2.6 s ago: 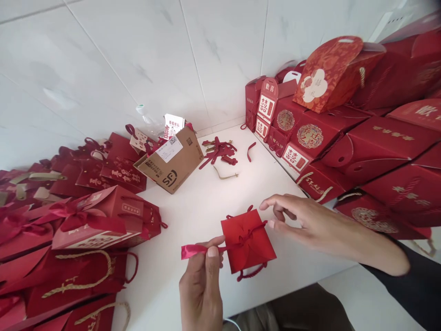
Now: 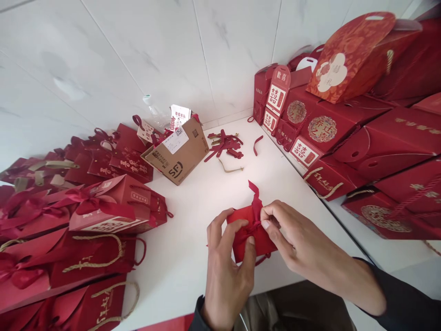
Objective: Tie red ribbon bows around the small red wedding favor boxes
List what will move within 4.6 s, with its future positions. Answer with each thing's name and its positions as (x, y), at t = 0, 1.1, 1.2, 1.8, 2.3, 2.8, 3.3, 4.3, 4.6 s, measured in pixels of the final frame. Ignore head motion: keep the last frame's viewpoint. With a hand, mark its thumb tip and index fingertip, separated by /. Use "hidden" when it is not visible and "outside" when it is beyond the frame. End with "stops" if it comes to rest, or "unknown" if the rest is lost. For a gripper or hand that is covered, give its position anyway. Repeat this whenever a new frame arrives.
red satin ribbon: (254, 223) (248, 232) (248, 232) (250, 227) (250, 231) (251, 229) (248, 228) (244, 222) (241, 219)
left hand: (245, 237)/(249, 224) (212, 244)/(213, 246) (218, 244)/(223, 262) (220, 228)/(224, 229) (226, 235)/(232, 227) (242, 232)/(241, 233) (241, 229)/(243, 229) (242, 223)/(229, 198) (239, 227)/(229, 200)
right hand: (265, 221)/(265, 229) (276, 219)/(270, 215) (277, 218)/(272, 218) (278, 217)/(272, 217) (278, 221)/(275, 225) (263, 224)/(259, 226) (252, 230)/(246, 227) (252, 222)/(239, 216) (249, 220)/(248, 228)

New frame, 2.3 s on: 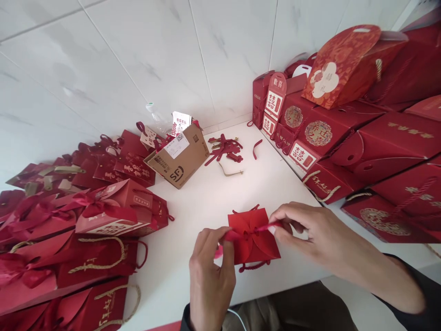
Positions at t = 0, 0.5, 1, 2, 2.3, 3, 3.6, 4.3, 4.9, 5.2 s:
red satin ribbon: (248, 234) (249, 231) (246, 230) (242, 224) (239, 222) (241, 220) (246, 216) (249, 221) stops
left hand: (225, 238)/(230, 230) (240, 234)/(239, 235) (239, 231)/(241, 231) (240, 226)/(227, 201) (237, 229)/(227, 203) (243, 215)/(249, 220) (251, 214)/(260, 209) (255, 221)/(266, 227) (247, 209)/(254, 233) (246, 211)/(249, 219)
right hand: (275, 223)/(273, 228) (260, 226)/(256, 229) (250, 232)/(243, 229) (249, 224)/(237, 219) (246, 222)/(245, 230) (256, 219)/(247, 219) (252, 211)/(242, 210) (252, 218)/(245, 217) (259, 212)/(250, 217) (256, 223)/(248, 216)

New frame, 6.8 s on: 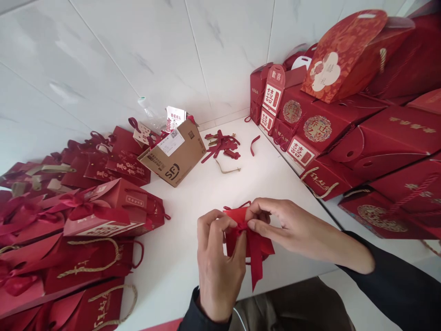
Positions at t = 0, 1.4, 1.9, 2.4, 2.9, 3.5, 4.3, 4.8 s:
red satin ribbon: (248, 234) (245, 236) (244, 240) (247, 233) (246, 231) (246, 224) (245, 225) (244, 231)
left hand: (234, 230)/(237, 227) (230, 245)/(234, 256) (235, 244)/(243, 244) (237, 241)/(244, 245) (232, 241)/(238, 241) (239, 230)/(246, 227) (226, 239)/(240, 230) (235, 243)/(241, 230)
right hand: (247, 222)/(247, 227) (260, 212)/(267, 223) (253, 231)/(244, 233) (253, 212)/(251, 215) (257, 206)/(249, 199) (249, 203)/(251, 210) (246, 256)/(240, 258) (254, 282)/(254, 284)

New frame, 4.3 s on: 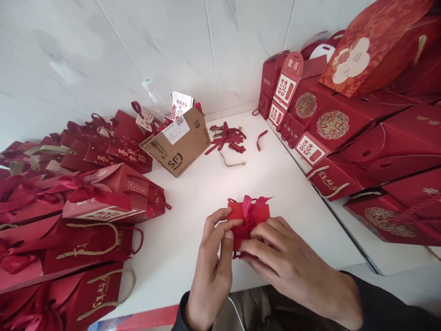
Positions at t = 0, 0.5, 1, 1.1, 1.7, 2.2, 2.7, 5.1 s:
left hand: (228, 232)/(244, 224) (237, 236)/(244, 224) (242, 241)/(244, 222) (242, 241)/(244, 222) (243, 225)/(248, 222) (246, 222)/(250, 223) (236, 216)/(244, 219) unknown
right hand: (248, 251)/(242, 251) (259, 277)/(258, 279) (251, 208)/(249, 214) (251, 208)/(251, 214) (253, 210)/(250, 217) (253, 215)/(250, 218) (257, 214)/(248, 215) unknown

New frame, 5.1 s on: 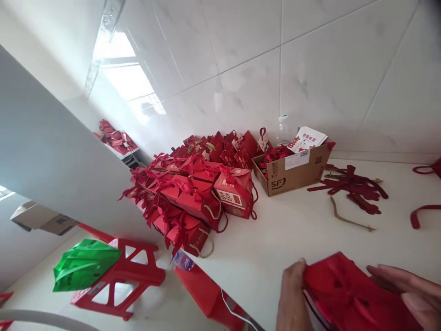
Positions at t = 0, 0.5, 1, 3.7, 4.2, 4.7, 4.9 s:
small plain red favor box: hidden (228, 228) (230, 219) (236, 201) stops
red satin ribbon: hidden (226, 223) (231, 213) (234, 196) stops
brown SF cardboard box of ribbons: (292, 167) (292, 167) (292, 167) (286, 163) (291, 168) (316, 166) (319, 163)
bunch of dark red ribbon scraps: (353, 186) (353, 186) (353, 186) (353, 186) (337, 174) (378, 183) (388, 185)

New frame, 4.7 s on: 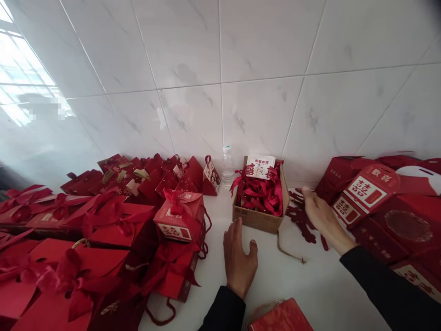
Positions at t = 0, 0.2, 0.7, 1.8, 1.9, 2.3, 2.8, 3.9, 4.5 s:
orange-red floral favor box: (281, 319) (281, 319) (281, 319) (281, 319) (281, 319) (281, 319) outside outside outside
brown SF cardboard box of ribbons: (259, 200) (261, 198) (256, 192) stops
right hand: (298, 189)/(291, 190) (281, 182)/(275, 185) (271, 174)/(272, 166) (347, 287)/(349, 291) (338, 280)/(338, 282) outside (306, 276)/(307, 269) outside outside

